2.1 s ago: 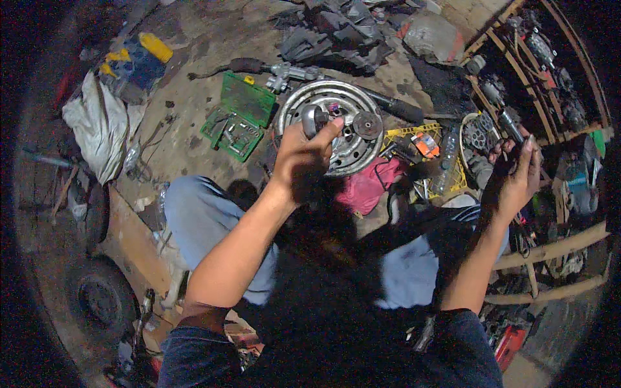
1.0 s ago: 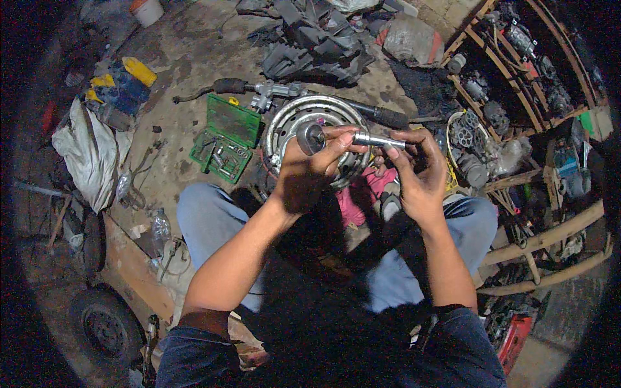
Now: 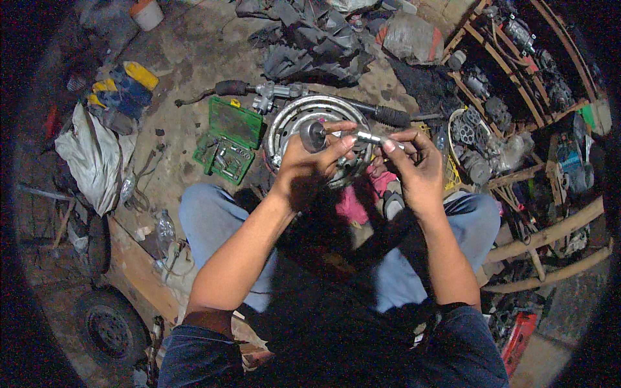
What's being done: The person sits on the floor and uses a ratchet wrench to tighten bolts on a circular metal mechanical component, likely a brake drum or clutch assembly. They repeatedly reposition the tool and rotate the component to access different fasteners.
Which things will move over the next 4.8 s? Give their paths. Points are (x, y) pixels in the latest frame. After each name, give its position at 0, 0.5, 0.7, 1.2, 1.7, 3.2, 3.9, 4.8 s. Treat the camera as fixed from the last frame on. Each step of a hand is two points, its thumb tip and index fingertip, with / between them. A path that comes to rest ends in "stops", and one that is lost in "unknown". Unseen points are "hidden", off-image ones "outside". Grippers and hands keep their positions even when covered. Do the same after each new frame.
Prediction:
ratchet wrench with dark grip: (312, 138) (343, 145) (340, 149) (329, 151) (329, 154) (373, 138) (352, 144) (346, 147)
chrome socket with extension: (375, 140) (381, 134) (373, 137) (370, 138) (368, 147) (351, 145) (329, 152) (326, 156)
left hand: (348, 134)/(350, 129) (335, 129)/(351, 121) (334, 135)/(348, 125) (318, 139)/(335, 125) (321, 141)/(337, 133) (329, 173)/(319, 126) (303, 172)/(315, 131) (311, 170)/(320, 124)
right hand: (387, 142)/(388, 138) (396, 132)/(385, 131) (387, 133)/(378, 132) (377, 144)/(376, 134) (371, 154)/(377, 140) (363, 145)/(365, 130) (339, 154)/(341, 136) (337, 156)/(341, 138)

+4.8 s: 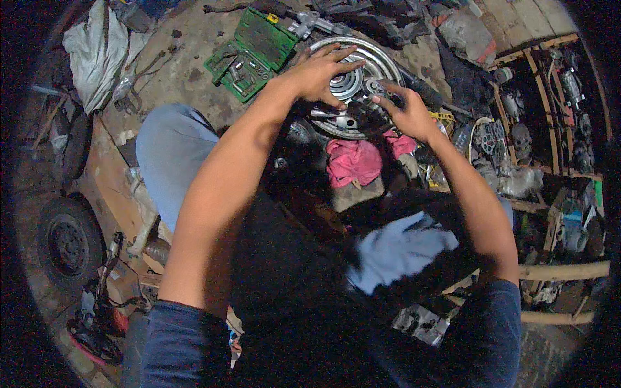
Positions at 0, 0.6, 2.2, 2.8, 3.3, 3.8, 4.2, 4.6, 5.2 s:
ratchet wrench with dark grip: (384, 95) (383, 96) (384, 125) (402, 114) (410, 131) (414, 128) (412, 124) (409, 121) (402, 122)
chrome socket with extension: (360, 97) hidden (357, 123) (372, 104) (380, 91) (388, 79) (376, 78) stops
metal compressor with round pulley: (338, 83) (340, 84) (342, 85) (348, 81) (346, 82) (346, 82) (351, 81) stops
left hand: (336, 106)/(365, 61) (360, 67)/(361, 60) (361, 61)/(360, 57) (362, 63)/(360, 58) (365, 64)/(361, 59) (381, 95)/(383, 74) (370, 85)/(373, 73) (373, 85)/(373, 71) (368, 84)/(367, 73)
right hand: (374, 100)/(381, 85) (380, 103)/(382, 84) (376, 133)/(374, 115) (392, 102)/(389, 107) (395, 95)/(392, 99) (410, 70)/(405, 88) (394, 73)/(388, 82) (391, 78)/(395, 73) (388, 79)/(393, 73)

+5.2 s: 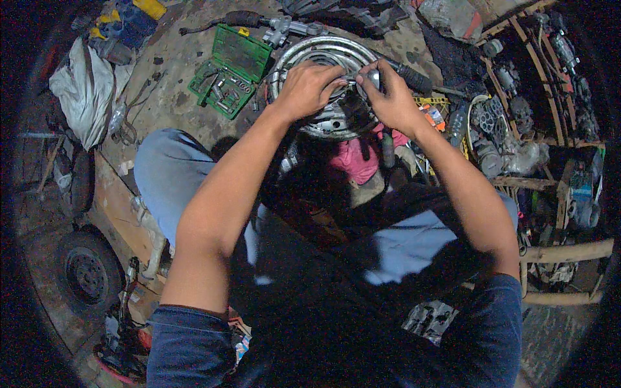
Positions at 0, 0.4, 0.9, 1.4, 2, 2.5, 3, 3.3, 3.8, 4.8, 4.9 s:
ratchet wrench with dark grip: (382, 118) (375, 134) (367, 137) (371, 109) (384, 95) (399, 83) (413, 95) (420, 89) (409, 122) (403, 65) (402, 70)
chrome socket with extension: (351, 79) (347, 80) (343, 84) (342, 86) (351, 78) (365, 74) (377, 68) (380, 74) (375, 66) (365, 42) (364, 43)
metal compressor with round pulley: (318, 83) (320, 84) (314, 87) (314, 86) (312, 79) (306, 60) (306, 60) (306, 60) (306, 60) hidden hidden
left hand: (343, 84)/(340, 73) (338, 86)/(337, 75) (332, 90)/(334, 78) (332, 90)/(333, 77) (334, 81)/(329, 75) (351, 57)/(354, 82) (362, 81)/(369, 54) (378, 82)/(358, 82) (376, 67)/(363, 66) (353, 37)/(347, 57) (351, 37)/(345, 57)
right hand: (360, 77)/(366, 69) (356, 76)/(361, 74) (351, 81)/(355, 87) (349, 94)/(354, 75) (365, 73)/(370, 72) (387, 79)/(389, 58) (402, 71)/(404, 41) (406, 82)/(413, 47) (399, 70)/(402, 47) (404, 65)/(411, 42) (403, 64)/(404, 42)

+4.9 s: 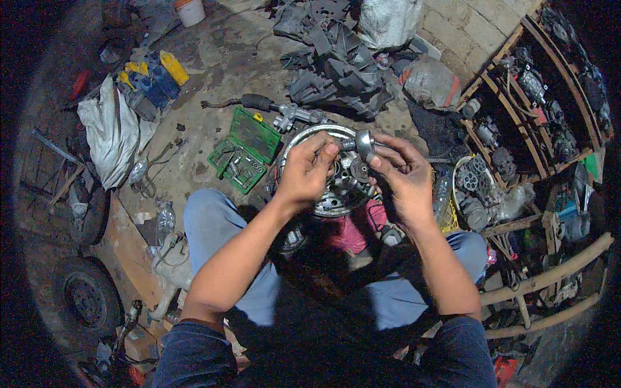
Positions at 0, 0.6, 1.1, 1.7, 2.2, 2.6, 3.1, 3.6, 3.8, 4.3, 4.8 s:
ratchet wrench with dark grip: (372, 163) (374, 180) (378, 183) (366, 175) (355, 173) (356, 172) (356, 166) (364, 190) (354, 163) (355, 205) (357, 158)
chrome socket with extension: (345, 146) (345, 149) (347, 156) (345, 181) hidden hidden hidden hidden hidden hidden hidden
left hand: (336, 144)/(334, 156) (341, 151)/(332, 156) (340, 144)/(342, 165) (322, 156)/(312, 143) stops
right hand: (371, 159)/(374, 140) (374, 155)/(363, 151) (370, 155)/(362, 151) (360, 180)/(351, 167) (349, 180)/(341, 167) (344, 178)/(347, 164) (354, 175)/(344, 164) (345, 184)/(356, 175) (357, 170)/(343, 162) (333, 181)/(355, 173) (353, 170)/(346, 165)

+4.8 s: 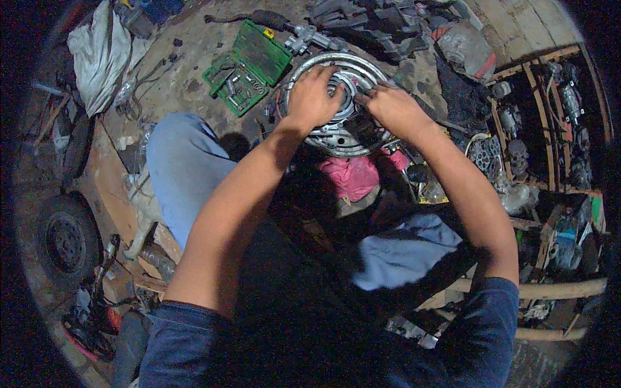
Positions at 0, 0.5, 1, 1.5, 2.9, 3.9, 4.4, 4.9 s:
ratchet wrench with dark grip: (380, 97) (374, 147) (378, 103) (374, 119) (373, 115) (316, 152) (326, 141) (382, 127)
metal compressor with round pulley: (332, 100) (330, 100) (328, 100) (330, 101) (325, 104) (317, 108) (323, 101) (324, 103)
left hand: (340, 86)/(332, 67) (340, 86)/(331, 68) (338, 86)/(330, 68) (339, 85)/(332, 69) (331, 90)/(331, 73) (320, 89)/(320, 78) (328, 82)/(324, 70) (326, 81)/(323, 68)
right hand: (374, 109)/(366, 102) (359, 115)/(373, 110) (372, 111)/(372, 105) (369, 120)/(357, 103) (365, 119)/(378, 112) (312, 149)/(309, 152) (330, 125)/(323, 136) (364, 119)/(363, 125)

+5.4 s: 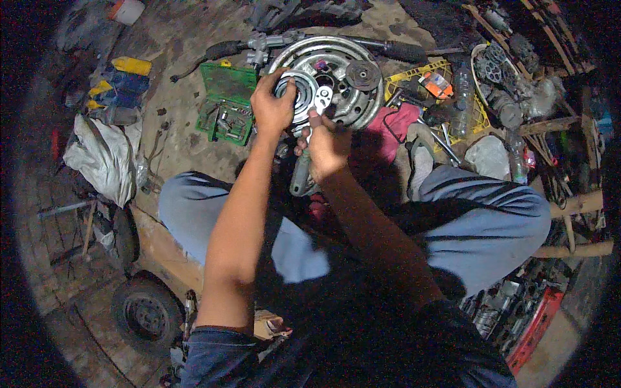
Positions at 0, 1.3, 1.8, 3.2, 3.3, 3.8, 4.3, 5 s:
ratchet wrench with dark grip: (310, 141) (359, 99) (327, 126) (376, 124) (377, 118) (379, 118) (377, 109) (371, 120)
metal compressor with round pulley: (295, 98) (299, 97) (300, 98) (318, 80) stops
left hand: (290, 81)/(283, 72) (298, 81)/(291, 70) (301, 81)/(294, 69) (316, 63)/(306, 52) stops
right hand: (308, 113)/(306, 122) (347, 105)/(355, 110) (318, 125)/(315, 130) (354, 100)/(356, 75) (353, 94)/(355, 72) (348, 81)/(362, 70) (342, 77)/(350, 67) (337, 88)/(347, 72)

